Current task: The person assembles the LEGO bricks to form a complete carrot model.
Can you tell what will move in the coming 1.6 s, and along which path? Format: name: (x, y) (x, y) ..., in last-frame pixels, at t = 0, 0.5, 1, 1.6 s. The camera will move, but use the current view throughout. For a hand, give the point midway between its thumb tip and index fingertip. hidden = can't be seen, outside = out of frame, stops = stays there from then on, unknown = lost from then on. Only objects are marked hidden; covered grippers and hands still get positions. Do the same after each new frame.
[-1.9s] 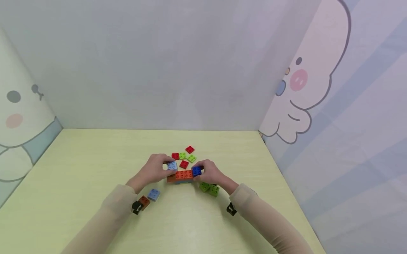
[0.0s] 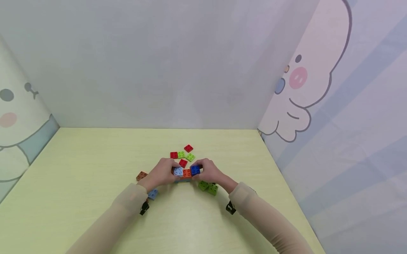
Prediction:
right hand: (190, 176) (190, 175) (196, 174) (203, 185)

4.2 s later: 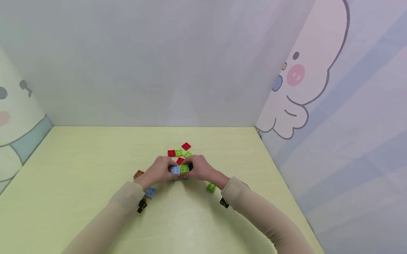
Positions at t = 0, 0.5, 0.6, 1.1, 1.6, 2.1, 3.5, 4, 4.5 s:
brown square brick: (138, 174) (138, 174) (138, 174) (138, 174) (138, 174) (138, 174) hidden (142, 173) (145, 165)
left hand: (177, 175) (178, 176) (178, 176) (177, 175) (178, 174) (178, 174) (152, 170) (141, 178) (145, 166)

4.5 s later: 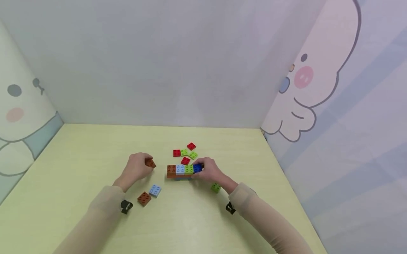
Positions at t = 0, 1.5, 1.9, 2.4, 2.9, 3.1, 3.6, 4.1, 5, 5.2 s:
brown square brick: (150, 163) (175, 165) (177, 167) stops
left hand: (150, 165) (177, 168) (178, 170) stops
right hand: (190, 173) (190, 174) (190, 173) (190, 174) (190, 174) (190, 174) (190, 174) (190, 174) (215, 175) (216, 179)

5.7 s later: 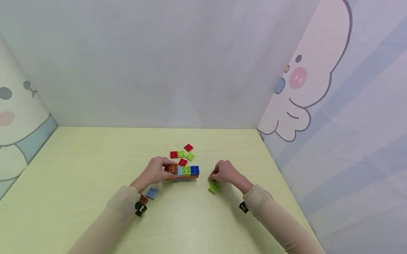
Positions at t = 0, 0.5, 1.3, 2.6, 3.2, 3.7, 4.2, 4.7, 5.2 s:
brown square brick: (215, 172) (210, 162) (195, 164) (191, 167) stops
left hand: (176, 172) (175, 172) (175, 172) (176, 172) (176, 172) (176, 172) (176, 172) (176, 173) (168, 176)
right hand: (211, 180) (206, 166) (191, 165) (187, 172) stops

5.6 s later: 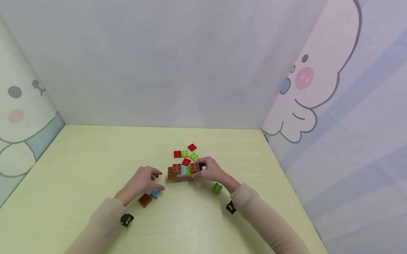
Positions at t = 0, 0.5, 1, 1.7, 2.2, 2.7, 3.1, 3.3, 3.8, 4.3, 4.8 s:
light blue square brick: (156, 193) (157, 191) (156, 187) (170, 157) (185, 163) (187, 166) stops
left hand: (162, 184) (159, 191) (157, 191) (171, 160) (186, 165) (188, 170) stops

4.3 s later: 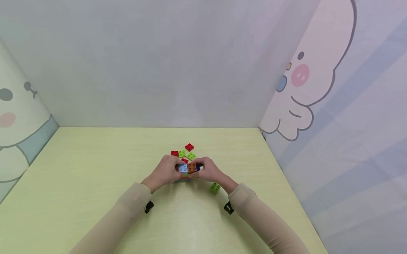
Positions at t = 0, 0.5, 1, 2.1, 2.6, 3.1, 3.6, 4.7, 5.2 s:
brown square brick: (143, 203) (143, 203) (143, 203) (145, 200) (150, 179) (162, 167) (175, 165) (178, 166) (179, 166)
left hand: (184, 172) (184, 172) (179, 172) (141, 205) (149, 184) (164, 171) (178, 168) (181, 169) (181, 169)

